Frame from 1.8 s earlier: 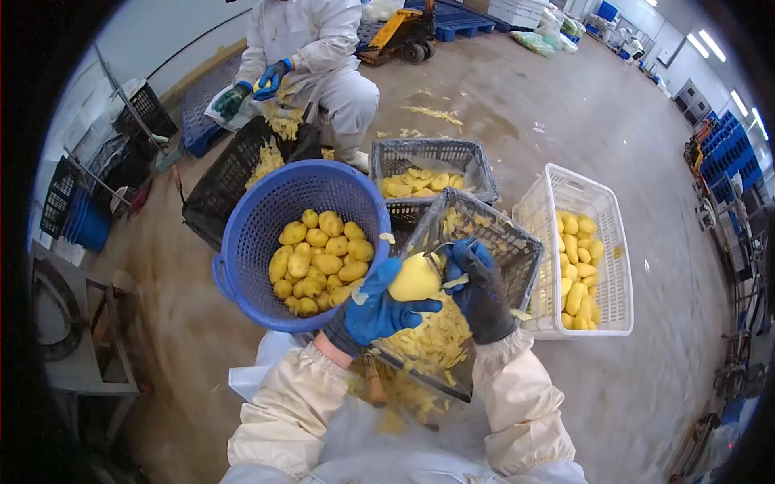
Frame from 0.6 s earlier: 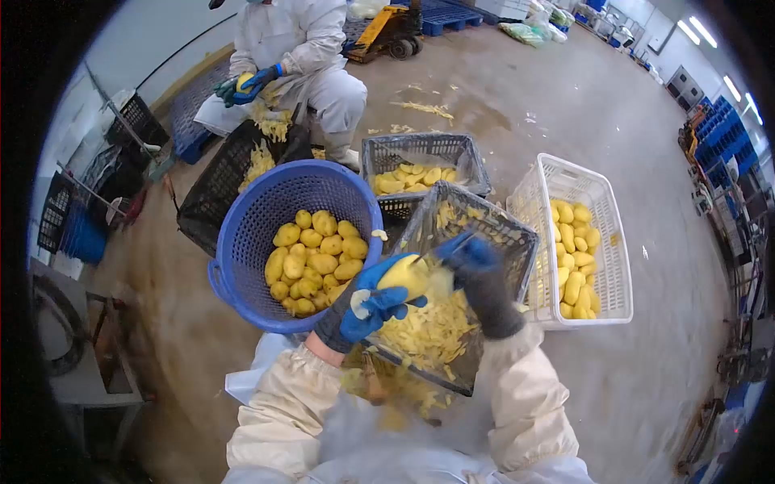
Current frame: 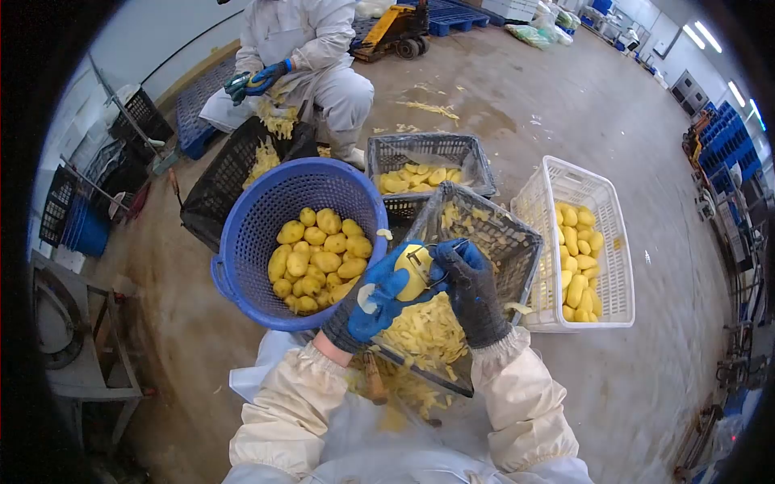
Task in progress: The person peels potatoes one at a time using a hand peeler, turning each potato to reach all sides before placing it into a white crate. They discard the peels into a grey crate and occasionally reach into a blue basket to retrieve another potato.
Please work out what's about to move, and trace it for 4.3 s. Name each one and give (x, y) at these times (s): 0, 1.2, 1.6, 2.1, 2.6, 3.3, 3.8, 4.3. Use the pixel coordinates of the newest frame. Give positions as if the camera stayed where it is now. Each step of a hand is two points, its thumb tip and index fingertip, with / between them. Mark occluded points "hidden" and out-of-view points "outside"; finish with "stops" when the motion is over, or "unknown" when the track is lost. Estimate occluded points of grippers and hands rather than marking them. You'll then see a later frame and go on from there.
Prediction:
yellow potato: (412, 271) (418, 271) (415, 273) (430, 276) hidden hidden hidden hidden
metal hand peeler: (426, 261) (480, 242) (451, 258) (481, 246) (440, 266) (451, 259) (434, 250) (420, 251)
left hand: (404, 274)/(419, 248) (423, 290)/(418, 248) (429, 295)/(415, 241) (438, 294)/(428, 245) (438, 283)/(448, 278) (357, 250)/(352, 249) (308, 263)/(298, 251) (316, 228)/(321, 224)
right hand: (446, 249)/(438, 254) (481, 229)/(476, 235) (456, 243)/(455, 251) (474, 235)/(476, 242) (460, 257)/(463, 257) (458, 246)/(461, 246) (433, 242)/(437, 243) (428, 244)/(430, 245)

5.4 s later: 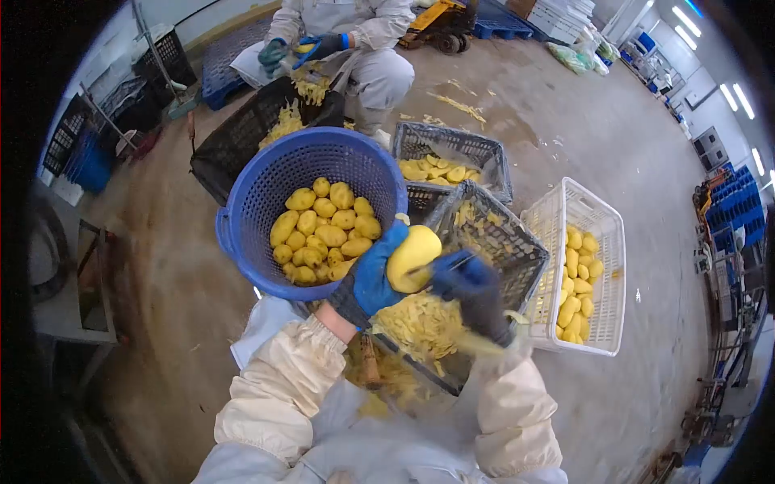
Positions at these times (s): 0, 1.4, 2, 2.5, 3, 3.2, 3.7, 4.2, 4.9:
long yellow potato: (413, 258) (413, 276) (414, 256) (416, 257) (434, 268) (435, 273) (433, 266) (428, 281) (427, 283)
metal hand peeler: (424, 273) (447, 251) (400, 291) (403, 288) (498, 247) (483, 254) (495, 251) (492, 248) (487, 244)
left hand: (404, 233)/(424, 229) (407, 242)/(437, 245) (404, 238)/(424, 229) (398, 234)/(429, 235) (441, 277)/(448, 249) (450, 294)/(447, 247) (441, 282)/(441, 236) (423, 255)/(424, 230) (416, 255)/(421, 232)
right hand: (446, 264)/(447, 260) (457, 250)/(454, 253) (408, 289)/(415, 279) (424, 284)/(426, 272) (501, 233)/(495, 237) (489, 237)/(485, 243) (490, 241)/(485, 248) (497, 233)/(492, 236) (490, 232)/(487, 236)

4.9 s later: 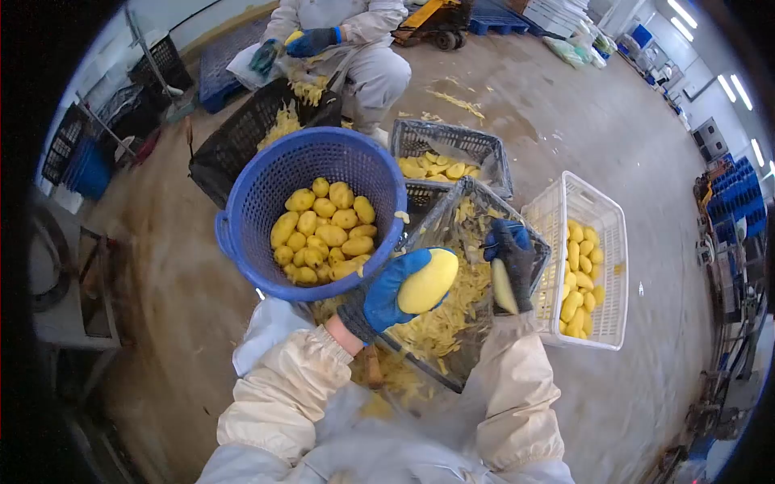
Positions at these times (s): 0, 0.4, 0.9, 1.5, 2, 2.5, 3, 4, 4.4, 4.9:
long yellow potato: (427, 281) (430, 291) (418, 267) (432, 277) (428, 275) (414, 247) (419, 265) (421, 283) (421, 284) (482, 286)
metal hand peeler: (487, 241) (483, 243) (484, 246) (459, 256) (460, 255) (452, 250) (436, 255) (482, 245) (497, 238) (471, 271)
left hand: (415, 253)/(420, 230) (423, 255)/(422, 232) (409, 238)/(439, 243) (437, 271)/(448, 239) (424, 254)/(449, 242) (400, 227)/(412, 223) (415, 246)/(431, 241) (418, 256)/(432, 252) (423, 249)/(448, 240) (462, 265)/(477, 269)
right hand: (490, 228)/(487, 232) (488, 229)/(484, 231) (494, 230)/(490, 231) (485, 239)/(480, 242) (498, 233)/(488, 239) (472, 242)/(463, 245) (461, 246)/(455, 248) (494, 241)/(488, 243) (509, 232)/(500, 238) (487, 251)/(482, 253)

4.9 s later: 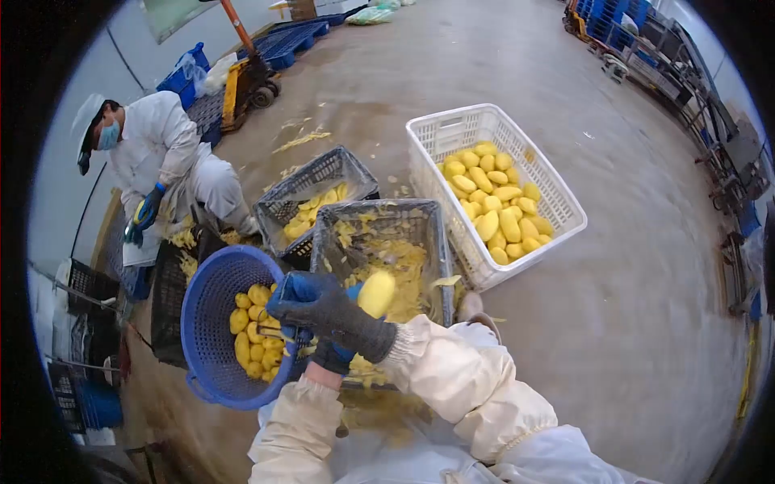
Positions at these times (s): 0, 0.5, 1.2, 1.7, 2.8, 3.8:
yellow potato with a dark spot: hidden hidden hidden (264, 321) (286, 344) (282, 333)
metal hand peeler: (276, 329) (303, 290) (291, 307) (273, 316) (300, 294) (305, 288)
left hand: (341, 294)/(361, 284) (250, 309)/(254, 309) (281, 352)/(274, 342) (241, 320)/(254, 298) (274, 331)/(291, 318) (269, 317)/(277, 303)
right hand: (274, 306)/(280, 306) (299, 264)/(302, 274) (291, 285)/(294, 294) (275, 300)/(279, 303) (292, 284)/(297, 286) (297, 273)/(299, 277)

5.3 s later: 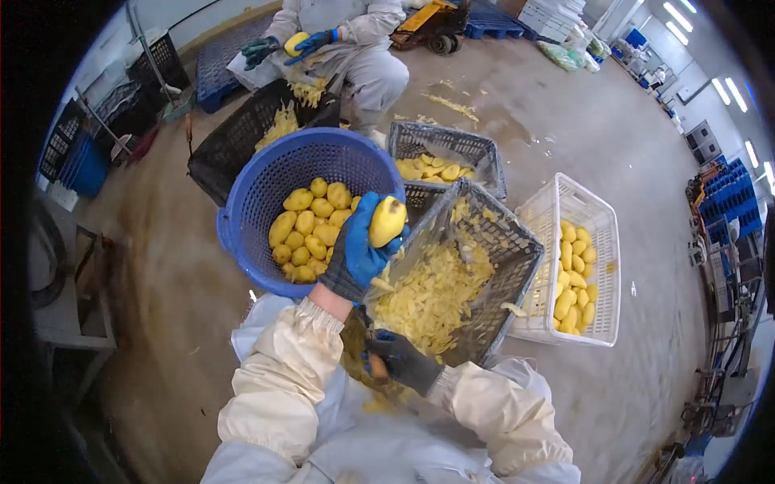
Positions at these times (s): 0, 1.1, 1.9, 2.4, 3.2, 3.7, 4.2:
yellow potato with a dark spot: (387, 221) (428, 140) (421, 138) (426, 147) (400, 143) (350, 203) (345, 207)
knife with wooden handle: (373, 353) (463, 143) (469, 133) (457, 146) (466, 205) (388, 358) (369, 354)
left hand: (366, 197)/(389, 203) (433, 138)/(432, 129) (410, 120)/(422, 127) (418, 129)/(425, 136) (390, 124)/(408, 131) (328, 183)/(359, 181) (321, 186)/(354, 182)
right hand: (369, 342)/(367, 342) (454, 170)/(458, 157) (463, 151)/(465, 150) (450, 172)/(456, 161) (461, 211)/(459, 220) (386, 345)/(388, 353) (365, 338)/(368, 341)

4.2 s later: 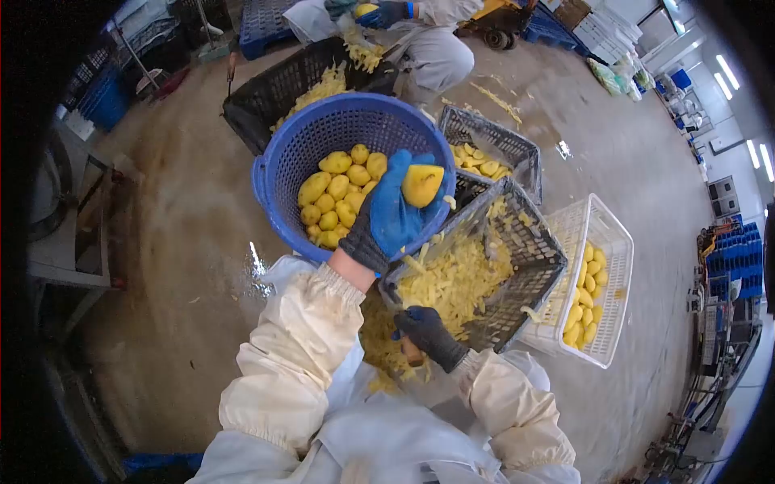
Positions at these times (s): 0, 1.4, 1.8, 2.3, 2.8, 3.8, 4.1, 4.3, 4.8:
yellow potato with a dark spot: (421, 185) (470, 246) (471, 247) (473, 249) (469, 226) hidden hidden hidden hidden
metal hand peeler: hidden (489, 244) (489, 243) (518, 244) (525, 243) (526, 240) (590, 257) hidden hidden
left hand: (400, 157)/(435, 162) (467, 219)/(481, 226) (472, 214)/(484, 234) (477, 217)/(484, 230) (466, 204)/(479, 213) (482, 213)/(494, 220) (484, 272)/(480, 267) (442, 271)/(438, 269) (439, 270)/(438, 266)
right hand: (395, 318)/(396, 322) (504, 237)/(499, 236) (515, 235)/(508, 235) (531, 229)/(525, 229) (535, 233)/(529, 235) (549, 230)/(541, 227) (608, 264)/(605, 254) (610, 276)/(603, 268) (593, 258)/(581, 252)

